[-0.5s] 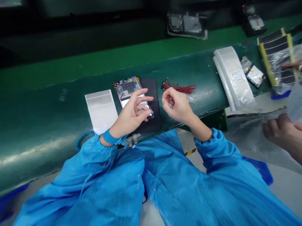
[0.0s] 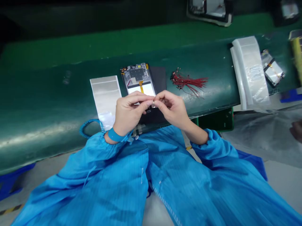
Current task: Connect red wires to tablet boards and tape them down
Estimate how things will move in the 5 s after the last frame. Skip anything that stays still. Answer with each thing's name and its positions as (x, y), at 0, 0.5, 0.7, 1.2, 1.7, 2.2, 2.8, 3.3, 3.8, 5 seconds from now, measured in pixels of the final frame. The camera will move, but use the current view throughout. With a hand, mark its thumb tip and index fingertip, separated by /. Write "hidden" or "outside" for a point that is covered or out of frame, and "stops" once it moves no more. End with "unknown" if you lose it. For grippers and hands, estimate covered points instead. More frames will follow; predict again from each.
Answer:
white backing sheet of gray tape strips: (107, 100) (107, 100) (107, 100) (107, 100) (107, 100) (107, 100) (110, 104) (106, 114) (84, 108) (102, 127)
thin red wire with small component: (154, 102) (147, 107) (149, 108) (150, 107) (151, 107) (152, 107) hidden hidden hidden hidden
left hand: (155, 101)/(154, 100) (133, 114)/(138, 110) (139, 120)/(146, 116) (144, 118)/(152, 113) (147, 115)/(153, 113) (146, 114)/(152, 112) (106, 129)/(98, 117) (101, 125)/(102, 120) (76, 120)/(46, 104) (88, 124)/(95, 122)
right hand: (152, 102)/(155, 104) (154, 108)/(156, 110) (156, 110)/(157, 112) (157, 110)/(156, 113) (156, 109)/(155, 111) (156, 107)/(155, 108) (137, 121)/(132, 114) (114, 136)/(109, 128) (98, 117)/(101, 101) (115, 116)/(106, 114)

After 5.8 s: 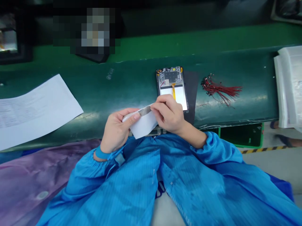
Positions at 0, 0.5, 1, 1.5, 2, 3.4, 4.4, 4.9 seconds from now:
white backing sheet of gray tape strips: (142, 121) (123, 102) (132, 100) stops
gray tape strip: (145, 111) (196, 98) (174, 107) (173, 107) (173, 107) (172, 107) (183, 105) (183, 106)
left hand: (141, 113)/(140, 112) (127, 109)/(112, 95) (160, 119)/(166, 111) (163, 120)/(168, 111) (163, 120)/(169, 111) (164, 120)/(170, 109) (173, 120)/(180, 108) (170, 119)/(179, 109)
right hand: (156, 108)/(150, 109) (203, 97)/(203, 101) (178, 107)/(179, 108) (176, 107)/(176, 109) (176, 109)/(176, 110) (177, 109)/(176, 106) (187, 112)/(183, 108) (187, 111)/(183, 109)

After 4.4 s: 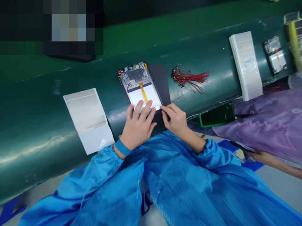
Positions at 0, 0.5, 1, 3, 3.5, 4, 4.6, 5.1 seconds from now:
open tablet on black foam pad: (139, 88) (139, 88) (139, 88) (140, 98) outside outside outside outside
open tablet on black foam pad: (68, 20) (68, 20) (68, 20) (68, 20) (68, 20) (68, 20) outside (135, 93)
gray tape strip: (156, 109) (156, 110) (156, 110) (151, 116) (177, 38) hidden hidden hidden
left hand: (152, 124)/(155, 109) (149, 123)/(155, 111) (146, 123)/(153, 113) (148, 125)/(138, 118) (170, 50)/(156, 46) (86, 15)/(79, 10) (98, 6)/outside (137, 113)/(125, 105)
right hand: (163, 112)/(159, 109) (163, 111)/(160, 109) (163, 111)/(159, 108) (172, 100)/(169, 100) (198, 31)/(194, 32) outside (124, 7)/outside (189, 81)/(185, 78)

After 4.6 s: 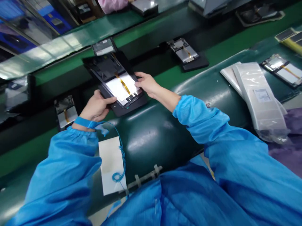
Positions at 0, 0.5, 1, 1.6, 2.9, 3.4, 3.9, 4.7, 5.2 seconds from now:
open tablet on black foam pad: (115, 80) (145, 137) (146, 137) (146, 137) (146, 137) (146, 137) (147, 137) (147, 140) (147, 140)
thin red wire with small component: hidden hidden (192, 105) (177, 125) (168, 146) (153, 152) (163, 154) (161, 153) (163, 152)
left hand: (119, 98)/(106, 91) (147, 156)/(139, 146) (160, 143)/(158, 143) (172, 135)/(172, 124) (170, 145)/(165, 146) (143, 163)/(140, 155) (143, 151)/(133, 136) (157, 168)/(163, 160) (161, 167)/(167, 158)
right hand: (133, 84)/(132, 75) (190, 118)/(186, 115) (191, 104)/(189, 104) (177, 124)/(176, 124) (173, 153)/(166, 148) (154, 154)/(159, 153) (167, 151)/(168, 153) (167, 155)/(167, 157) (168, 155)/(165, 154)

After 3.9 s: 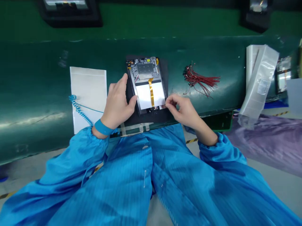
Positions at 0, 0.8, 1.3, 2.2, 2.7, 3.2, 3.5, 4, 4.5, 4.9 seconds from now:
white backing sheet of gray tape strips: (89, 99) (89, 99) (89, 99) (89, 99) (77, 114) (88, 127) (87, 128) (91, 127) (96, 130) (93, 122)
gray tape strip: hidden hidden hidden hidden hidden (82, 126) (79, 124) (87, 121) (89, 119) (106, 128)
left hand: (137, 98)/(129, 75) (148, 120)/(157, 115) (153, 120)/(162, 114) unknown
right hand: (168, 104)/(168, 107) (162, 111)/(160, 114) (163, 112)/(159, 111) (129, 119)/(124, 118) (94, 125)/(85, 122) (93, 123)/(92, 101) (99, 120)/(105, 114) (105, 116)/(106, 111) (111, 112)/(106, 113) (115, 126)/(115, 125)

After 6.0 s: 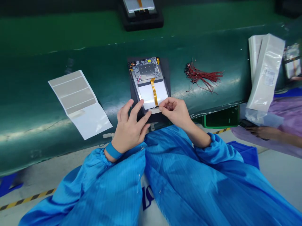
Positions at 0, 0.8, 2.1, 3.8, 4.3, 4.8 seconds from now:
open tablet on black foam pad: (149, 83) (149, 83) (149, 83) outside outside outside
open tablet on black foam pad: (139, 4) (139, 4) (139, 4) (139, 4) (141, 46) (142, 63)
gray tape strip: (155, 110) (154, 110) (158, 108) (236, 5) hidden hidden
left hand: (147, 125)/(152, 113) (148, 124)/(153, 112) (156, 118)/(163, 107) (151, 20)/(144, 21) unknown
right hand: (159, 109)/(160, 109) (160, 109)/(160, 110) (167, 108)/(165, 107) (257, 1)/outside unknown

